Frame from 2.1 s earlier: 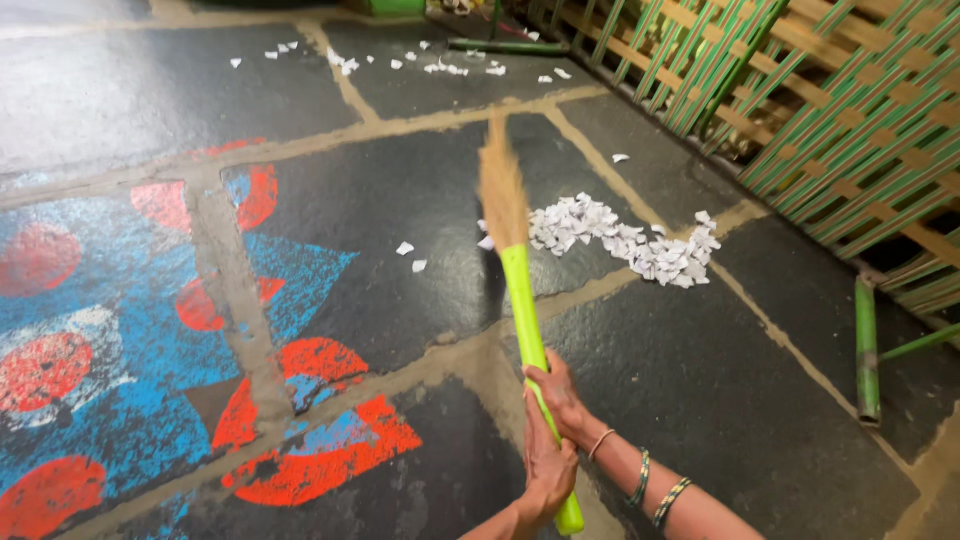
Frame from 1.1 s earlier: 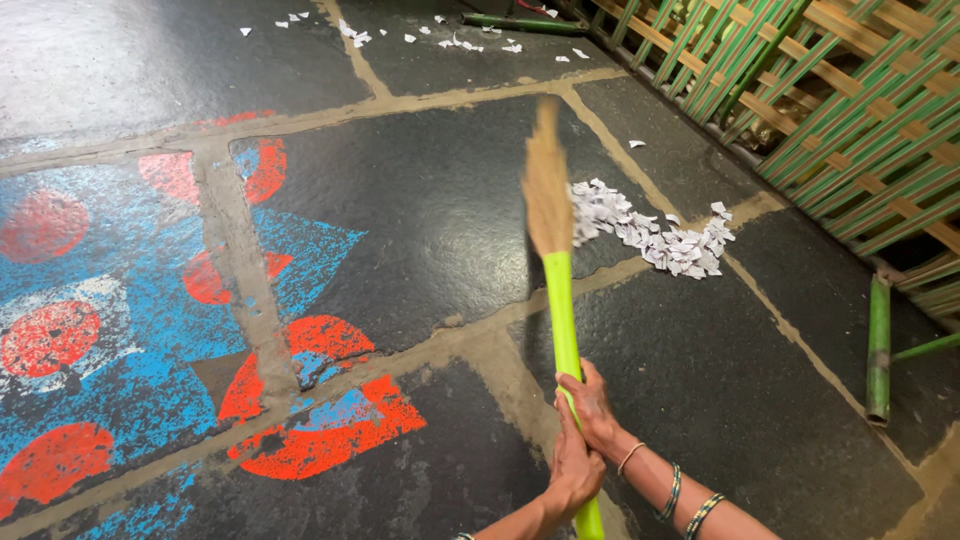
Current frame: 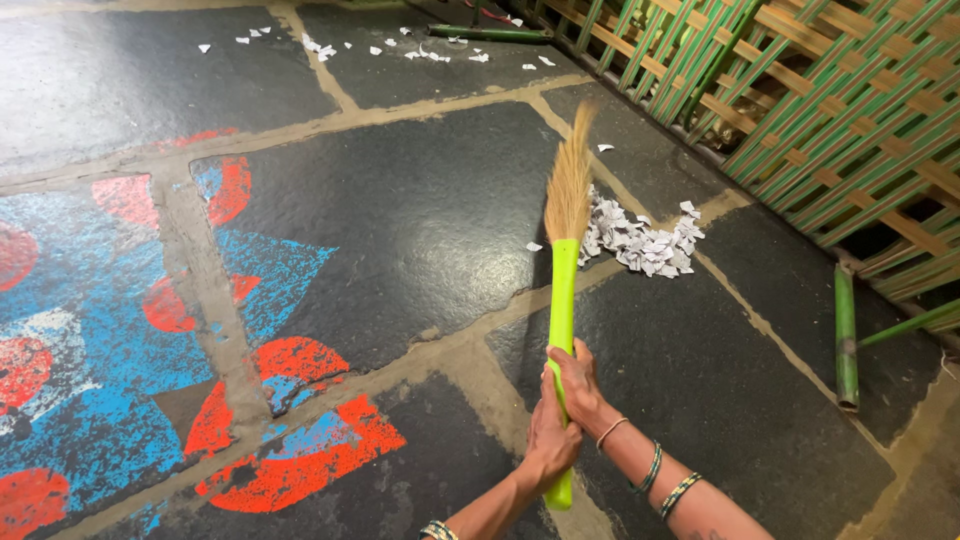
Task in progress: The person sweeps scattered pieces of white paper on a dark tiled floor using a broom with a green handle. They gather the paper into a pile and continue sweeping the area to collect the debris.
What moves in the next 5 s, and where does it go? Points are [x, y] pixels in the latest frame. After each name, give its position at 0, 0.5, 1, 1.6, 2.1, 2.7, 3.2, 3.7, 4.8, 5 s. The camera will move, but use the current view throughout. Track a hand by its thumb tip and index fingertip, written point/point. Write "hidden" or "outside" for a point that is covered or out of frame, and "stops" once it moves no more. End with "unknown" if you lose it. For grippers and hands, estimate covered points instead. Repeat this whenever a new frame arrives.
grass broom with green handle: [562, 293] [566, 304] [566, 296] [582, 313] [569, 278] [595, 265] [568, 267] [610, 294] [593, 302] [598, 291]
pile of white paper scraps: [641, 240] [643, 241] [642, 244] [650, 242] [651, 247] [657, 247] [654, 250] [672, 250] [687, 256] [685, 256]
left hand: [574, 423]/[543, 366] [578, 436]/[549, 379] [591, 440]/[549, 388] [602, 452]/[566, 397] [591, 402]/[556, 348] [605, 354]/[576, 306] [594, 374]/[563, 317] [601, 411]/[586, 351] [617, 440]/[583, 381] [618, 406]/[586, 349]
right hand: [549, 348]/[553, 345] [555, 359]/[557, 355] [557, 363]/[560, 359] [574, 372]/[576, 366] [563, 333]/[565, 334] [586, 291]/[576, 302] [564, 301]/[563, 306] [591, 334]/[591, 339] [586, 355]/[588, 356] [589, 331]/[589, 336]

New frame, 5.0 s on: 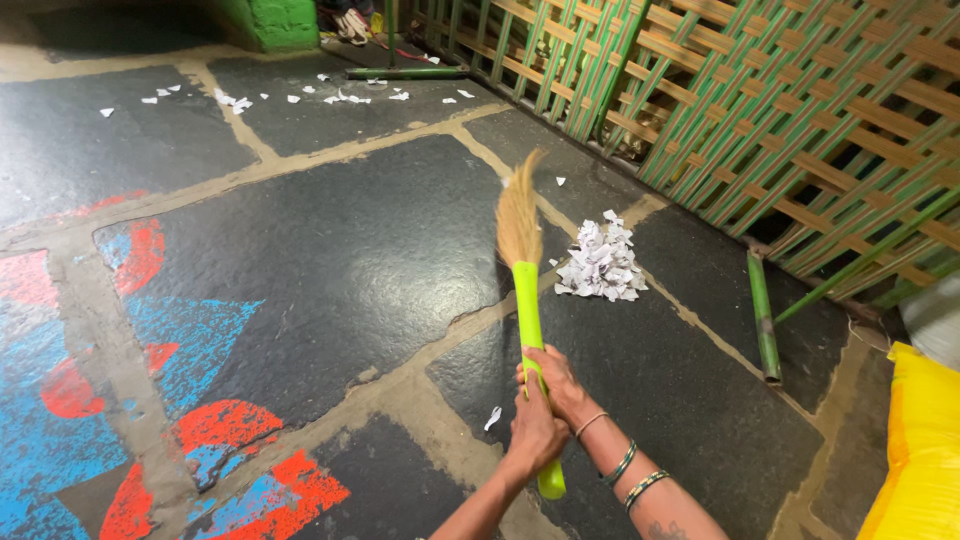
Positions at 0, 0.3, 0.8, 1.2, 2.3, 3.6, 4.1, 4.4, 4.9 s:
grass broom with green handle: [528, 307] [562, 308] [501, 295] [550, 295] [522, 327] [518, 315] [464, 319] [425, 326] [522, 308]
left hand: [561, 418]/[524, 366] [563, 422]/[543, 363] [557, 398]/[508, 349] [562, 407]/[533, 351] [555, 467]/[518, 414] [537, 449]/[508, 402] [515, 442]/[479, 406] [511, 457]/[461, 421] [542, 431]/[518, 387]
right hand: [527, 348]/[528, 352] [548, 342]/[550, 347] [507, 329]/[509, 336] [541, 331]/[541, 335] [516, 390]/[522, 378] [506, 378]/[520, 360] [469, 388]/[480, 362] [452, 404]/[464, 359] [510, 366]/[520, 353]

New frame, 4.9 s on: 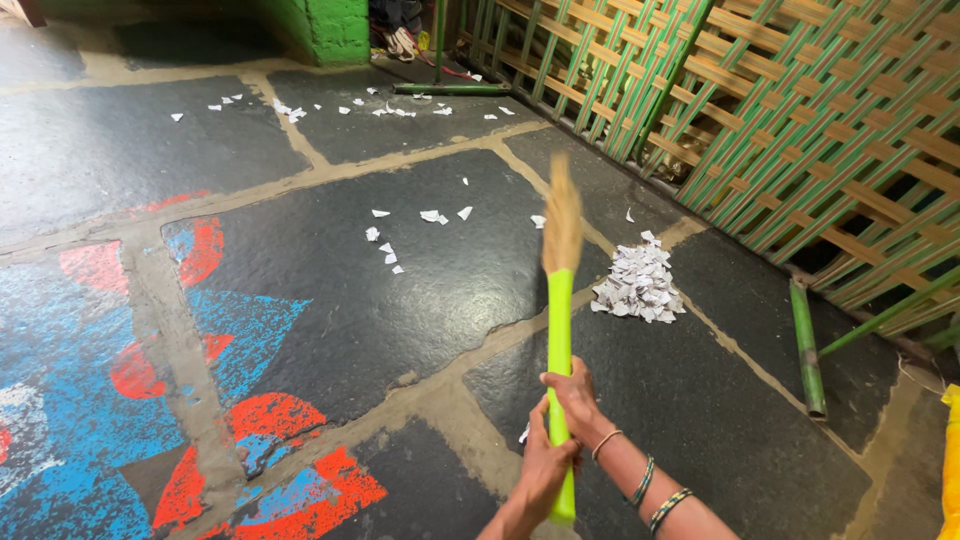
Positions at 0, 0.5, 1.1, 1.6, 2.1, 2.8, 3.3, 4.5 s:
grass broom with green handle: [559, 320] [501, 323] [498, 304] [466, 323] [464, 314] [435, 332] [504, 321] [588, 380]
left hand: [578, 443]/[553, 398] [550, 445]/[516, 408] [550, 434]/[514, 399] [537, 441]/[497, 410] [547, 449]/[502, 420] [531, 442]/[489, 428] [562, 456]/[522, 420] [590, 532]/[566, 480]
right hand: [544, 376]/[555, 364] [502, 385]/[510, 367] [503, 376]/[511, 357] [480, 389]/[486, 358] [489, 393]/[507, 354] [467, 405]/[468, 373] [512, 394]/[518, 368] [565, 456]/[578, 436]

